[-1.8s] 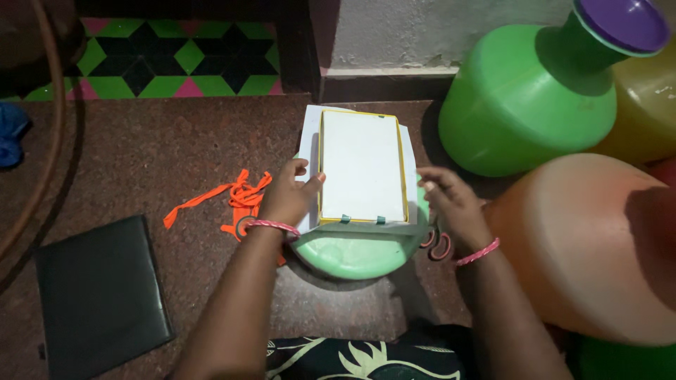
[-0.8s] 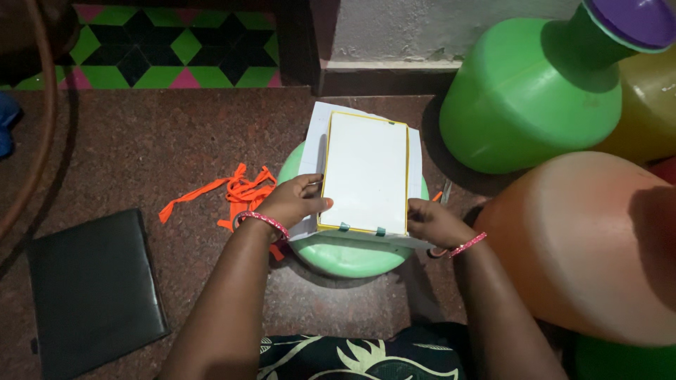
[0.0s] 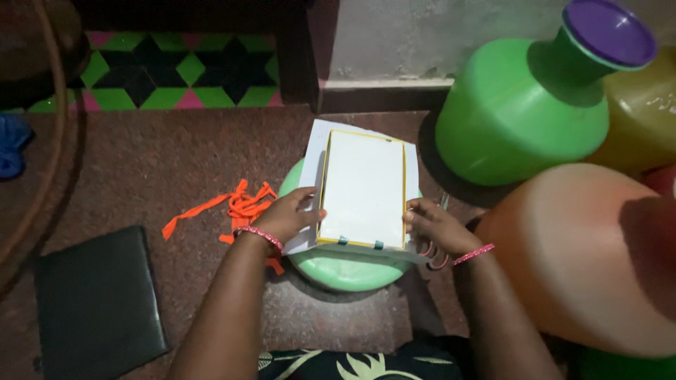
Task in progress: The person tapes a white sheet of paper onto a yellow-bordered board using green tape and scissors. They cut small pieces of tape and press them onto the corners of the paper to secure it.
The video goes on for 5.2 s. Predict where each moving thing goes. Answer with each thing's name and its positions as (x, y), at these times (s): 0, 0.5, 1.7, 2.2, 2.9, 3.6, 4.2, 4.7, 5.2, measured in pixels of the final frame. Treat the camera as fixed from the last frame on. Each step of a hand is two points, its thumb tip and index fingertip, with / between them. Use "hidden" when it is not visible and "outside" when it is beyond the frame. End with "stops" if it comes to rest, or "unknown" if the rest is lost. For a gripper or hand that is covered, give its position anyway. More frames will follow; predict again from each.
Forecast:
yellow-bordered white box: (363, 191) (365, 195) (374, 208) (367, 211) (352, 185) (353, 185) (346, 184) (360, 186) (343, 175)
white lined paper sheet: (313, 171) (315, 177) (325, 184) (316, 193) (365, 243) (364, 242) (356, 242) (352, 272) (345, 256)
left hand: (325, 212)/(313, 186) (322, 202)/(297, 188) (284, 178)/(258, 162) (293, 263)/(274, 261) (273, 180)/(280, 170) (296, 174)/(291, 163) (272, 173)/(283, 180) (351, 117)/(335, 127) (293, 158)/(266, 137)
right hand: (409, 217)/(407, 210) (414, 196)/(426, 172) (442, 184)/(449, 174) (415, 190)/(419, 167) (411, 198)/(409, 201) (404, 198)/(404, 190) (404, 204)/(401, 197) (384, 260)/(371, 249) (423, 205)/(415, 202)

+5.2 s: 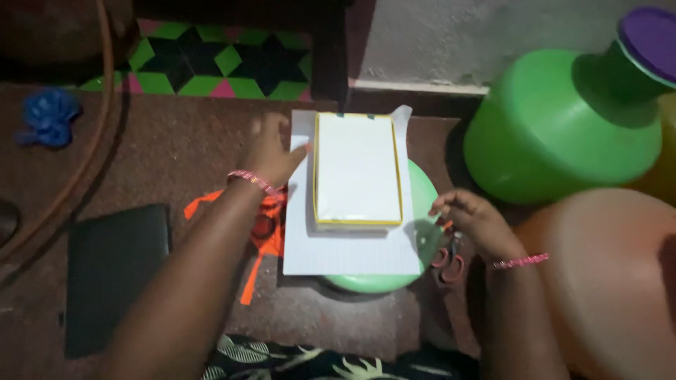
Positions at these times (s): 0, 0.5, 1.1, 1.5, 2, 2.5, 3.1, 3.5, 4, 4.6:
white lined paper sheet: (352, 252) (354, 256) (367, 251) (357, 248) stops
left hand: (307, 150)/(283, 127) (336, 203)/(315, 177) (325, 270)/(328, 242) (313, 247)/(311, 210) (316, 231)/(318, 204) (311, 231)/(293, 187) (331, 231)/(317, 184) (330, 228)/(315, 183) (330, 228)/(318, 181) (307, 225)/(277, 181)
right hand: (437, 208)/(429, 204) (393, 229)/(395, 194) (429, 219)/(428, 203) (414, 233)/(408, 203) (413, 239)/(404, 205) (412, 233)/(406, 195) (393, 228)/(405, 187) (391, 228)/(403, 190) (392, 227)/(403, 191) (405, 226)/(420, 184)

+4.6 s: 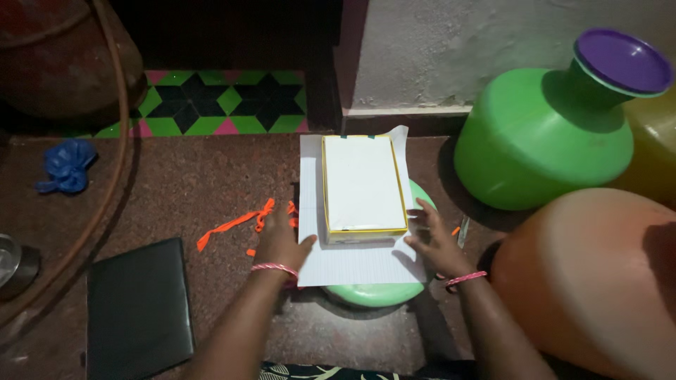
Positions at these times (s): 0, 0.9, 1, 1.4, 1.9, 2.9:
white lined paper sheet: (359, 264) (355, 249) (357, 248) (350, 242) (363, 239) (362, 238)
left hand: (312, 244)/(282, 204) (299, 236)/(297, 221) (298, 235)/(299, 222) (289, 225)/(280, 208) (342, 241)/(340, 227) (337, 234)/(336, 232)
right hand: (405, 239)/(416, 199) (384, 277)/(386, 243) (386, 272)/(385, 245) (389, 246)/(394, 240) (387, 240)/(390, 234) (383, 233)/(392, 231)

